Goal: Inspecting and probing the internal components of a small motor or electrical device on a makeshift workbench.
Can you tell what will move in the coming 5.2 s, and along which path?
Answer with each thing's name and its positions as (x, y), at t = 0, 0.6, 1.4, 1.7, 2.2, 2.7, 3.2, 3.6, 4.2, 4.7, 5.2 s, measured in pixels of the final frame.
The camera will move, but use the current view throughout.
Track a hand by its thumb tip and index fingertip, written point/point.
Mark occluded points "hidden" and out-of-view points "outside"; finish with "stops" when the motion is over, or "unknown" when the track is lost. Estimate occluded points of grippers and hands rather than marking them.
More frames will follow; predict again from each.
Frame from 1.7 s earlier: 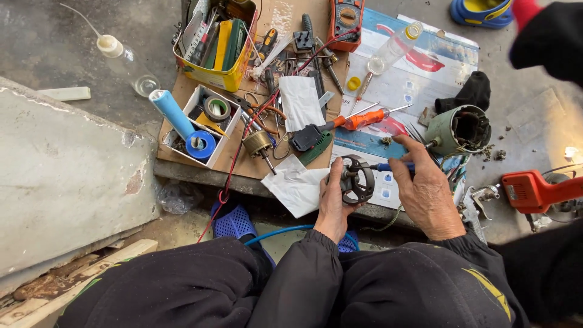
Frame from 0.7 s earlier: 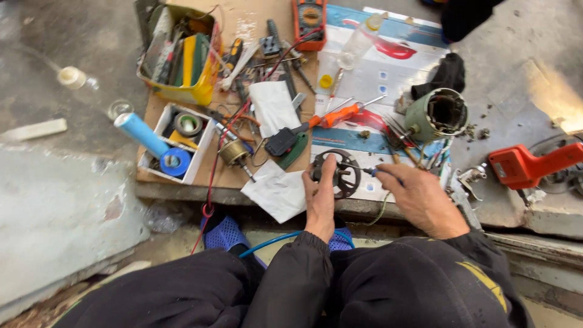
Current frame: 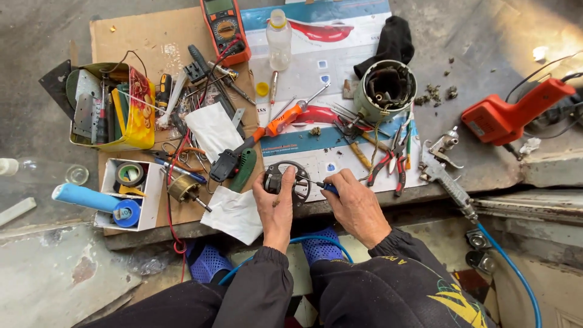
round black spoked motor end cap: (288, 183) (283, 184) (285, 186) (286, 185) (283, 185) (289, 189) (292, 190) (291, 191) (288, 193) (284, 192) (275, 191)
small blue-handled screwdriver: (328, 187) (327, 178) (334, 172) (343, 174) (359, 184) (367, 181) (359, 165) (354, 156) (348, 150) (310, 168) (275, 156)
left hand: (293, 166)/(266, 172) (287, 166)/(265, 173) (289, 167)/(267, 175) (295, 165)/(265, 171) (281, 162)/(263, 173) (269, 167)/(273, 173) (272, 168)/(281, 178) (269, 171)/(282, 179) (265, 173)/(282, 182) (258, 179)/(282, 180) (247, 178)/(275, 181)
right hand: (324, 193)/(326, 183) (318, 186)/(320, 178) (327, 176)/(327, 174) (339, 180)/(341, 176) (352, 188)/(354, 185) (362, 186)/(357, 182) (355, 173)/(354, 167) (359, 169)/(360, 159) (352, 165)/(354, 158) (316, 191)/(317, 181) (313, 143)/(312, 137)

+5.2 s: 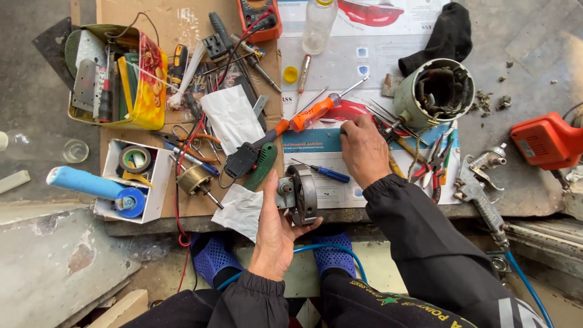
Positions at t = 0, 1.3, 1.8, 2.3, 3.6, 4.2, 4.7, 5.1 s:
round black spoked motor end cap: (301, 194) (325, 191) (327, 193) (329, 191) (318, 186) stops
left hand: (272, 178)/(300, 181) (308, 170)/(318, 179) (311, 177)/(322, 175) (313, 176)/(317, 174) (322, 199)/(297, 167) (320, 200)/(320, 164) stops
right hand: (344, 138)/(344, 131) (318, 204)/(319, 174) (318, 202)/(323, 171) (320, 200)/(326, 172) (336, 177)/(334, 171) (332, 178)/(330, 172) stops

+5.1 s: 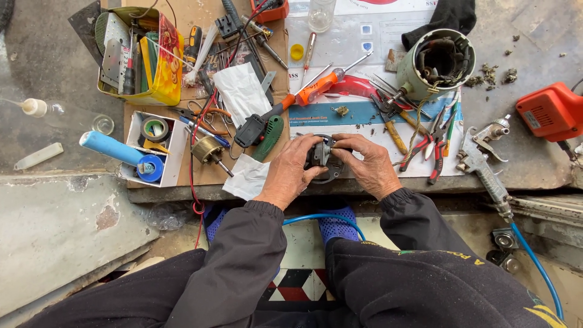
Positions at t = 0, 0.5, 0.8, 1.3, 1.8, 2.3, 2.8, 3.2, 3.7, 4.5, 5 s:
brass bearing plate with shaft: (322, 154) (321, 155) (322, 154) (324, 153) (327, 153) (330, 154) (332, 154) (332, 154) (337, 150) (344, 139) (362, 142)
left hand: (326, 172)/(322, 139) (324, 172)/(322, 141) (325, 173)/(322, 141) (326, 172)/(321, 141) (327, 172)/(322, 140) (326, 172)/(321, 140) (328, 171)/(321, 139) (327, 171)/(320, 139) (327, 169)/(317, 137) (325, 165)/(309, 135) (326, 163)/(309, 133)
right hand: (334, 149)/(332, 146) (335, 148)/(333, 144) (335, 149)/(332, 145) (340, 148)/(337, 143) (339, 147)/(337, 143) (342, 148)/(338, 144) (344, 149)/(341, 143) (345, 149)/(342, 143) (348, 146)/(345, 141) (360, 136)/(356, 132) (379, 144)/(374, 140)

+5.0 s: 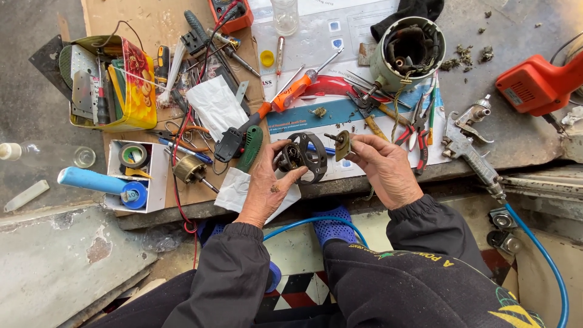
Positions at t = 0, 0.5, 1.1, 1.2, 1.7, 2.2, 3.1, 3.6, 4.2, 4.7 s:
brass bearing plate with shaft: (342, 145) (354, 151) (366, 148) (366, 146) (362, 144) (343, 172) (339, 178) (341, 182) (332, 177) (330, 179)
left hand: (308, 170)/(289, 141) (306, 166)/(286, 141) (309, 164)/(290, 138) (309, 165)/(290, 139) (304, 166)/(282, 135) (360, 198)/(328, 163) (345, 196)/(331, 171) (350, 201)/(333, 171) (337, 192)/(334, 174) (330, 190)/(332, 185)
right hand: (358, 145)/(354, 141) (365, 150)/(359, 145) (376, 155)/(372, 147) (377, 153)/(372, 145) (376, 150)/(372, 145) (359, 168)/(356, 160) (358, 175)/(353, 165) (357, 178)/(353, 168) (353, 178)/(348, 170) (345, 178)/(341, 170)

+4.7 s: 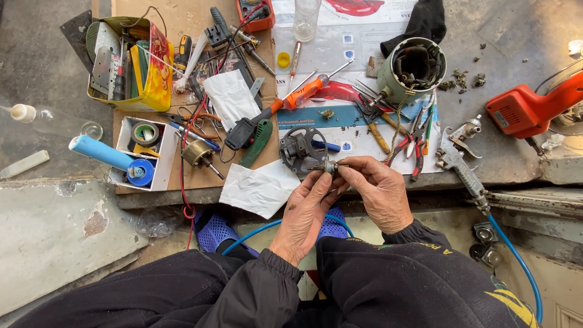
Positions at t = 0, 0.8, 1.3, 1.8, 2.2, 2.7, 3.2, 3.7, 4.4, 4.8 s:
brass bearing plate with shaft: (329, 168) (334, 175) (336, 169) (332, 167) (331, 162) (259, 150) (124, 157) outside (45, 166) (49, 163)
folded white paper tissue: (231, 97) (231, 97) (231, 97) (231, 97) (231, 97) (231, 97) (231, 97) (231, 97) (231, 97) (217, 100)
left hand: (328, 178)/(330, 174) (351, 185)/(334, 158) (347, 182)/(336, 169) (348, 177)/(335, 171) (340, 172)/(334, 167) (268, 162)/(272, 156) (155, 181)/(162, 155) outside/(3, 174) (65, 172)/(70, 164) (68, 169)/(72, 160)
right hand: (343, 168)/(339, 161) (339, 178)/(334, 170) (337, 178)/(336, 176) (337, 176)/(336, 170) (335, 174)/(336, 166) (362, 155)/(363, 137) outside (212, 73)/(213, 65) (227, 88)/(217, 68) (231, 86)/(229, 82)

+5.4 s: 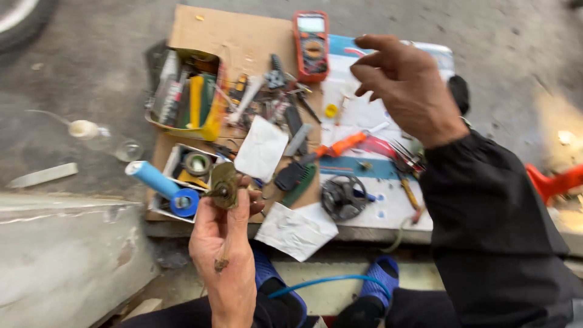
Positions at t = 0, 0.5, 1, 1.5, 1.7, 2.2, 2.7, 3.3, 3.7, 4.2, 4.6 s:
brass bearing plate with shaft: (223, 186) (370, 208) (417, 233) (411, 238) (409, 239) (405, 239) (404, 233) (404, 229) (407, 227) (395, 222) (360, 183)
left hand: (243, 197)/(242, 184) (377, 226)/(376, 210) (424, 245)/(425, 239) (412, 248)/(417, 241) (407, 248)/(416, 241) (403, 247)/(413, 241) (403, 244)/(409, 237) (404, 240)/(410, 232) (410, 241)/(406, 235) (401, 235)/(392, 230) (369, 210)/(360, 203)
right hand: (357, 74)/(355, 43) (422, 209)/(409, 201) (441, 229)/(426, 221) (429, 231)/(418, 229) (422, 232)/(414, 233) (416, 233)/(409, 235) (438, 226)/(415, 229) (441, 228)/(414, 222) (436, 232)/(421, 209) (436, 226)/(414, 211) (428, 220)/(408, 210)

